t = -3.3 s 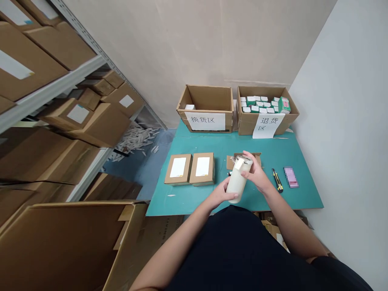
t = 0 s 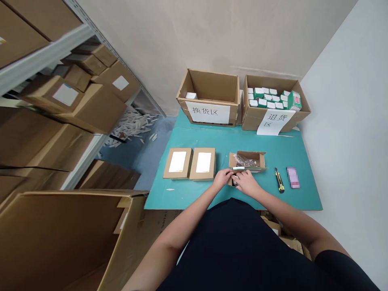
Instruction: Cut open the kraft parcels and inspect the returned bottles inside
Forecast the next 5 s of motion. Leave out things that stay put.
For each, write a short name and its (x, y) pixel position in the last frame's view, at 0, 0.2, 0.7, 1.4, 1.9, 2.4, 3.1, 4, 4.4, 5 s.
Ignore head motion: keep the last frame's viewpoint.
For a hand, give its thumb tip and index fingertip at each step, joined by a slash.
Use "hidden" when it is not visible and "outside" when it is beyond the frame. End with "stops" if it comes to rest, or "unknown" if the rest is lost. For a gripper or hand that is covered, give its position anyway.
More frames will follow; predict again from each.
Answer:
green and white product box: (238, 174) (237, 174) (238, 179) (238, 179) (237, 179) (237, 179) (232, 167) (191, 71) (197, 92) (201, 98)
left hand: (232, 173)/(234, 176) (232, 172)/(233, 175) (231, 172)/(234, 171) (235, 186)/(236, 180) (234, 186)/(235, 182) (237, 187)/(232, 170) (231, 176)/(221, 158) (190, 73)/(189, 61) (197, 94)/(197, 90) (198, 99)/(200, 96)
right hand: (237, 187)/(231, 177) (236, 186)/(231, 177) (245, 174)/(243, 167) (242, 182)/(239, 181) (240, 183)/(239, 181) (238, 186)/(238, 173) (233, 176)/(234, 157) (192, 78)/(196, 67) (198, 98)/(198, 92) (228, 100)/(228, 96)

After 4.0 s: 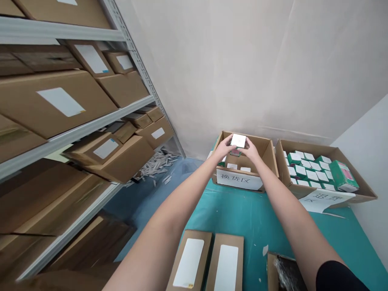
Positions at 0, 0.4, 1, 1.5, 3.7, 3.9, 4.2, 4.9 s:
green and white product box: (238, 144) (233, 155) (236, 158) stops
open kraft box with plastic wrap: (286, 273) (286, 273) (286, 273) (297, 274) hidden hidden hidden hidden
left hand: (237, 146)/(237, 134) (233, 157)/(233, 152) (245, 178)/(245, 171) (279, 273)/(266, 258) unknown
right hand: (237, 149)/(241, 137) (233, 160)/(234, 153) (279, 180)/(277, 172) (317, 286)/(325, 272) unknown

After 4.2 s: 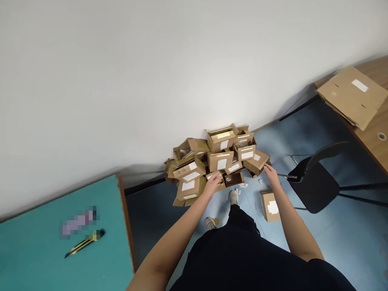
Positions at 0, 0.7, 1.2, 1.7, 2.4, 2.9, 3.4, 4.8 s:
left hand: (222, 176)/(220, 174) (137, 275)/(142, 263) outside outside outside outside outside outside
right hand: (264, 165)/(262, 163) (176, 214)/(181, 204) outside outside outside outside outside outside

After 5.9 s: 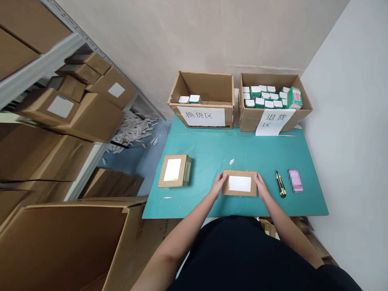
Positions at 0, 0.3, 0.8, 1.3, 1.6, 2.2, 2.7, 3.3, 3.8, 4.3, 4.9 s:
taped kraft parcel with white label: (239, 184) (239, 183) (240, 194) (244, 192) (237, 185) (253, 183) (246, 191) (244, 190) (235, 188) (248, 184) (243, 185)
left hand: (226, 174)/(226, 173) (222, 181)/(221, 176) (222, 187)/(222, 183) (227, 189)/(225, 183) (222, 184)/(221, 177) (222, 186)/(222, 180) (227, 187)/(226, 182) (224, 189)/(222, 184) (224, 188)/(222, 180) (226, 188)/(224, 180) (231, 189)/(229, 183)

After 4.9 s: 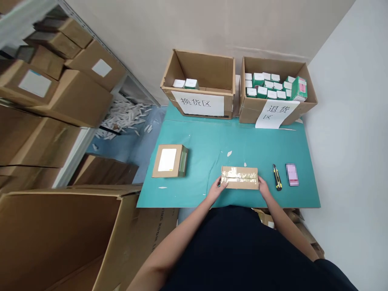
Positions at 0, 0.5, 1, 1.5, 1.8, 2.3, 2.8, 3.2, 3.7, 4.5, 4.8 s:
yellow and black utility knife: (277, 177) (277, 174) (276, 171) (247, 173) (236, 179) (235, 177) (235, 177) (236, 176) (259, 179) (270, 182) (280, 189)
right hand: (257, 177)/(254, 173) (275, 177)/(278, 175) (271, 173)/(274, 171) (252, 179)/(246, 170) (245, 182)/(236, 178) (245, 180)/(235, 177) (246, 180)/(235, 177) (250, 178)/(238, 177) (267, 179)/(255, 178) (283, 184)/(266, 181) (284, 192)/(275, 184)

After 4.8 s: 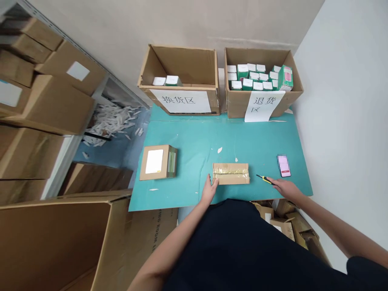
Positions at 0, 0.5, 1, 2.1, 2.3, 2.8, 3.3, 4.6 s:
yellow and black utility knife: (269, 181) (259, 179) (257, 180) (259, 180) (257, 180) (259, 182) (260, 182) (236, 151)
left hand: (217, 178)/(211, 172) (228, 174)/(232, 165) (229, 173)/(231, 165) (228, 172)/(230, 165) (228, 172)/(230, 165) (228, 172)/(230, 165) (228, 172)/(230, 165) (228, 177)/(227, 168)
right hand: (274, 184)/(266, 177) (262, 185)/(259, 175) (258, 182)/(257, 174) (260, 184)/(258, 175) (258, 182)/(256, 174) (259, 186)/(256, 177) (261, 187)/(258, 178) (237, 151)/(236, 149)

